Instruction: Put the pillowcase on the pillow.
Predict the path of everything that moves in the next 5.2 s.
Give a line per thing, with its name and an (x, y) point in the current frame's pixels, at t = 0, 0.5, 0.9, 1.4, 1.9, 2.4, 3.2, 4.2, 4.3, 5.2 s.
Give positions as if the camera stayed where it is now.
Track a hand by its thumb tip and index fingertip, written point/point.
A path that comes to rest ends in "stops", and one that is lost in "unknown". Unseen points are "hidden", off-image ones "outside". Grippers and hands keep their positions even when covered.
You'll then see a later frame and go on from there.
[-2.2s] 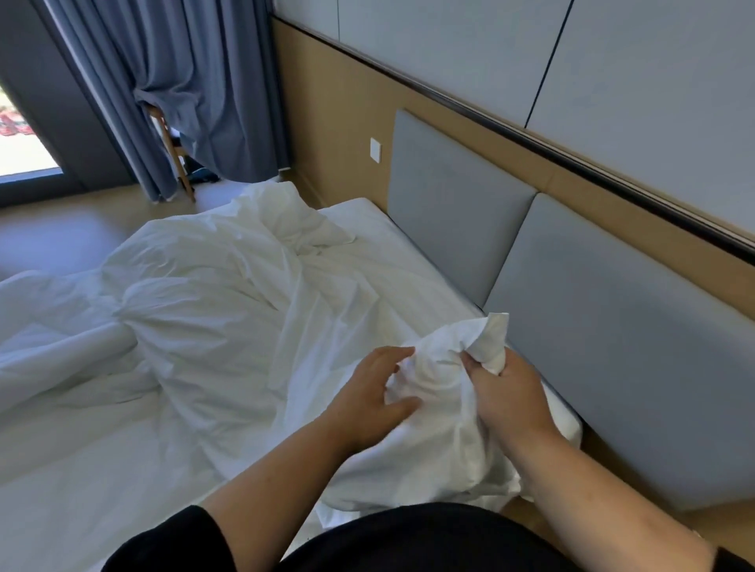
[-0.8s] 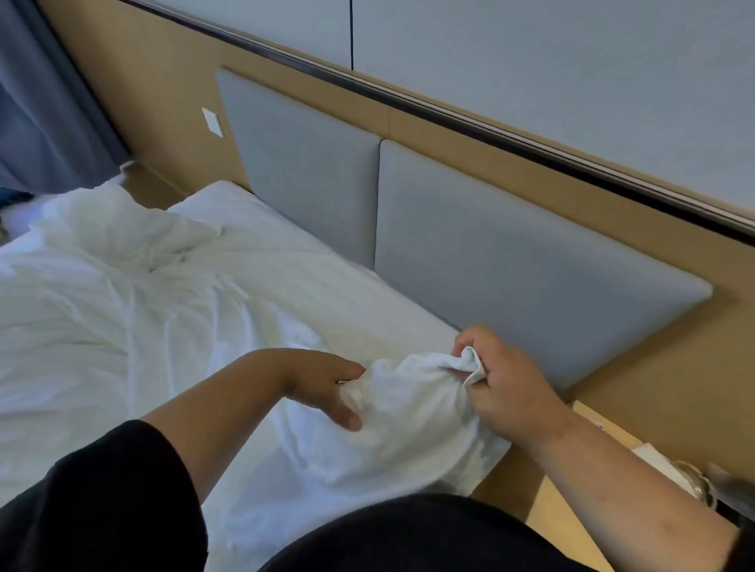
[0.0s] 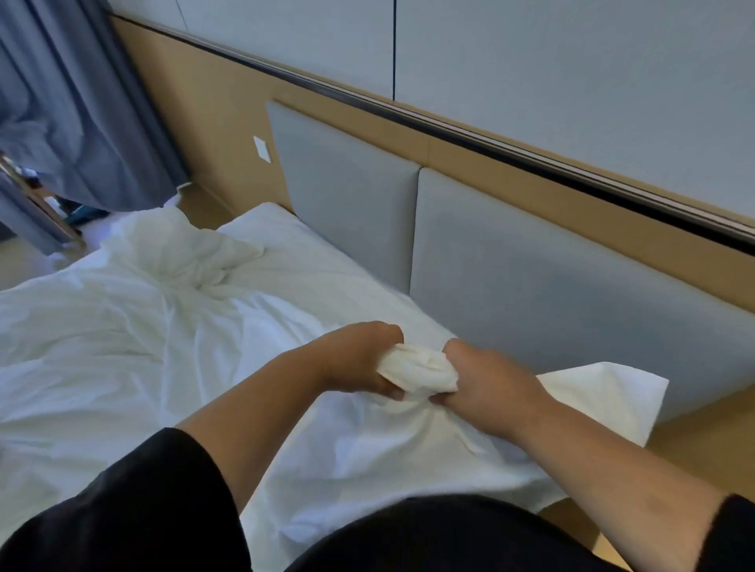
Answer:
white duvet cover: (248, 342) (291, 334) (260, 377) (219, 446) (200, 459) (143, 493) (152, 494) (169, 475) (159, 483) (188, 391)
left hand: (401, 395)/(395, 358) (336, 372)/(302, 357) (269, 425)/(219, 444) (243, 528)/(251, 528) (101, 533)/(126, 537) outside/(98, 559) (126, 550)/(122, 520) (196, 537)/(202, 543) (189, 551)/(195, 567) (319, 418)/(321, 406)
right hand: (429, 388)/(454, 369) (456, 387)/(496, 385) (431, 410)/(460, 395) (397, 483)/(430, 467) (421, 454)/(454, 456) (337, 479)/(370, 472) (362, 465)/(380, 452) (361, 478)/(390, 440) (362, 485)/(394, 440) (407, 480)/(437, 493)

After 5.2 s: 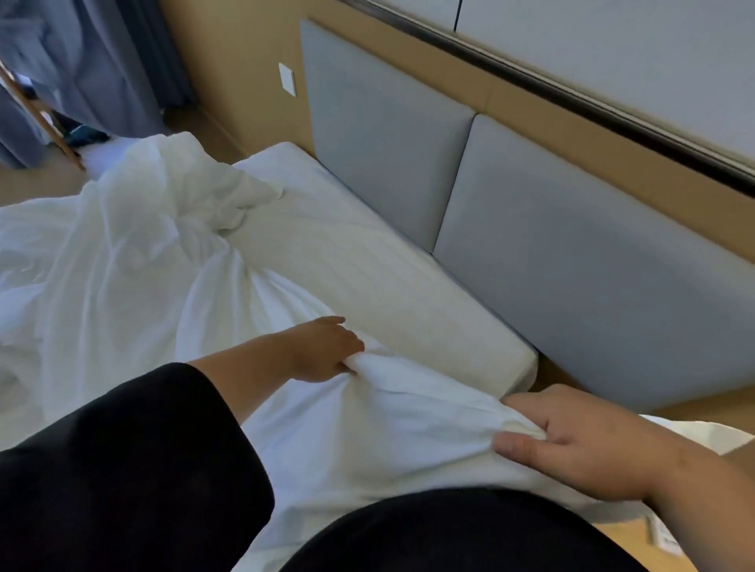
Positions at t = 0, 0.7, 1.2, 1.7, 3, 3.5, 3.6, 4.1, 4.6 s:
white duvet cover: (236, 324) (354, 295) (337, 314) (332, 317) (390, 340) (429, 266) (434, 260) (381, 275) (329, 323)
left hand: (356, 366)/(356, 354) (437, 211)/(401, 211) (366, 320)/(380, 315) (338, 282)/(345, 290) (380, 354)/(427, 321) (427, 164)/(430, 150) (418, 141)/(426, 130) (410, 327)/(409, 320) (355, 431)/(348, 402)
right hand: (491, 433)/(506, 448) (532, 400)/(550, 408) (530, 385)/(556, 390) (530, 377)/(514, 392) (585, 416)/(590, 408) (550, 298)/(551, 296) (552, 287)/(557, 294) (541, 323)/(549, 319) (476, 386)/(478, 354)

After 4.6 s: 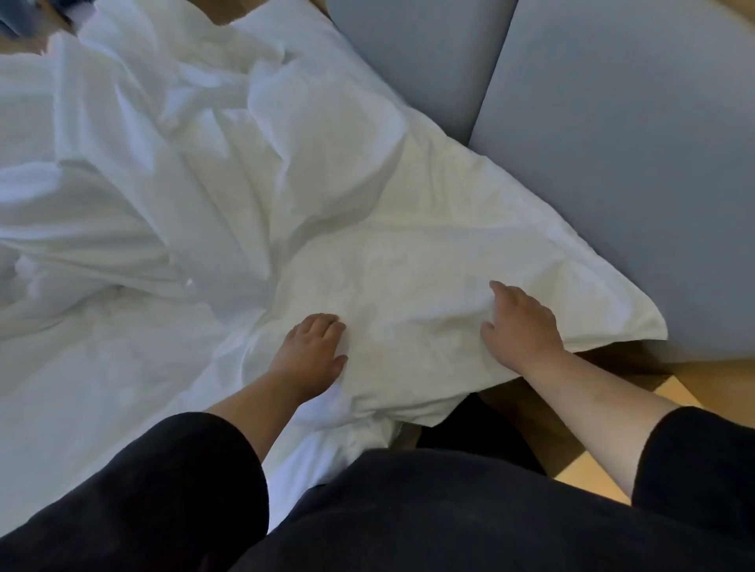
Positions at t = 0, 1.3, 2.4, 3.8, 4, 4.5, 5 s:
white duvet cover: (319, 236) (317, 285) (352, 282) (269, 278) (195, 318) (263, 321) (280, 310)
left hand: (344, 356)/(340, 324) (310, 425)/(319, 413) (374, 354)/(359, 357) (246, 400)/(233, 369) (8, 537)/outside (331, 425)/(287, 376) (241, 462)/(257, 434)
right hand: (488, 321)/(496, 284) (425, 394)/(434, 369) (427, 365)/(422, 309) (484, 186)/(461, 166) (510, 94)/(490, 84) (353, 218)/(319, 217) (504, 216)/(447, 228)

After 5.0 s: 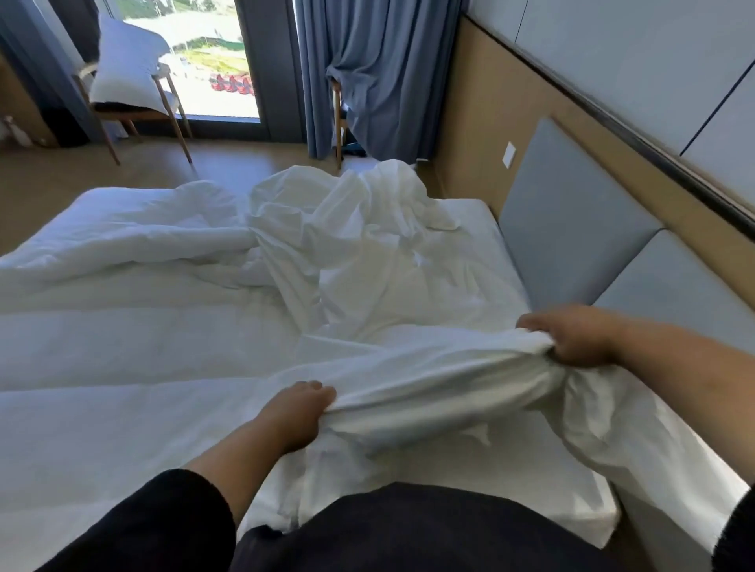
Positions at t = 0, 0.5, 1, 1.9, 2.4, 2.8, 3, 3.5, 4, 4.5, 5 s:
white duvet cover: (401, 330) (397, 357) (390, 409) (380, 315) (353, 298) (312, 266) (301, 258) (304, 265) (307, 274) (302, 274) (294, 254)
white quilted duvet: (136, 330) (136, 330) (136, 330) (72, 355) (72, 368) outside outside (13, 269) (17, 321) outside outside
left hand: (311, 409)/(327, 403) (325, 489)/(317, 480) (346, 533)/(313, 469) (263, 420)/(211, 433) (299, 394)/(273, 374) (157, 290)/(172, 285) (151, 272)/(154, 273) (142, 262)/(191, 257) (184, 281)/(163, 287) (106, 311)/(107, 309) (16, 257)/(27, 254)
right hand: (558, 349)/(520, 341) (490, 485)/(472, 439) (402, 500)/(413, 455) (449, 295)/(435, 295) (393, 299)/(370, 298) (352, 284)/(344, 243) (254, 341)/(261, 271) (270, 267)/(269, 260) (288, 281)/(276, 254) (303, 266)/(300, 254) (360, 181)/(362, 177)

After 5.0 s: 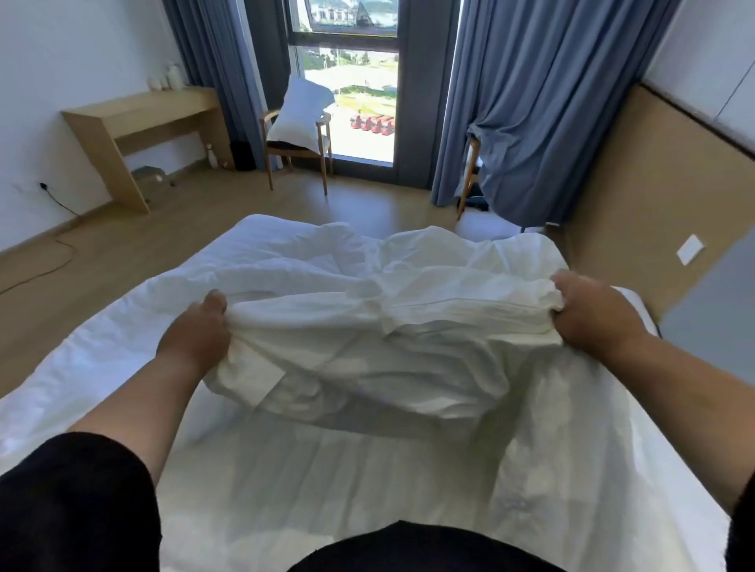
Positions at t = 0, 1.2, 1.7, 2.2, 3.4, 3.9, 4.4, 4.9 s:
white duvet cover: (425, 330) (422, 349) (451, 367) (477, 407) (505, 426) (505, 426) (503, 428) (541, 382)
white quilted duvet: (153, 313) (335, 352) stops
left hand: (210, 316)/(218, 315) (185, 315)/(198, 317) (452, 425)/(440, 362) (427, 374)/(440, 372) (455, 481)/(459, 466) (545, 514)/(550, 496) (614, 557)/(612, 548) outside/(720, 491)
right hand: (552, 302)/(554, 297) (528, 338)/(513, 315) (457, 378)/(455, 354) (480, 541)/(524, 514) outside outside outside outside

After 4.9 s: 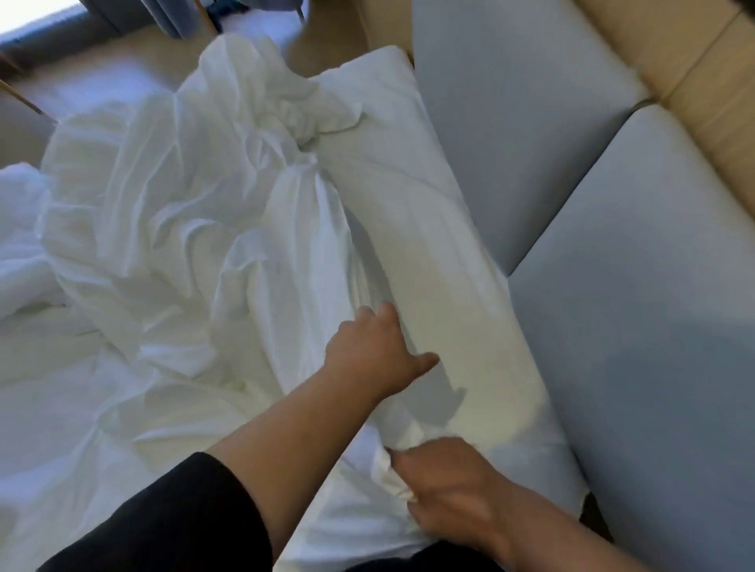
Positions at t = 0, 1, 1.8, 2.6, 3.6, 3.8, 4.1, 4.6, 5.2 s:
white duvet cover: (236, 283) (230, 270) (321, 265) (279, 307) (130, 416) (136, 461) (104, 486) (34, 481) outside
left hand: (431, 352)/(391, 319) (341, 342)/(318, 331) (372, 373)/(369, 336) (214, 463)/(217, 428) (68, 547)/(59, 555) outside outside (39, 504)/(55, 507) outside
right hand: (402, 477)/(373, 450) (338, 201)/(334, 206) (361, 303)/(381, 267) (381, 340)/(380, 326) (77, 548)/(80, 509) outside outside outside outside

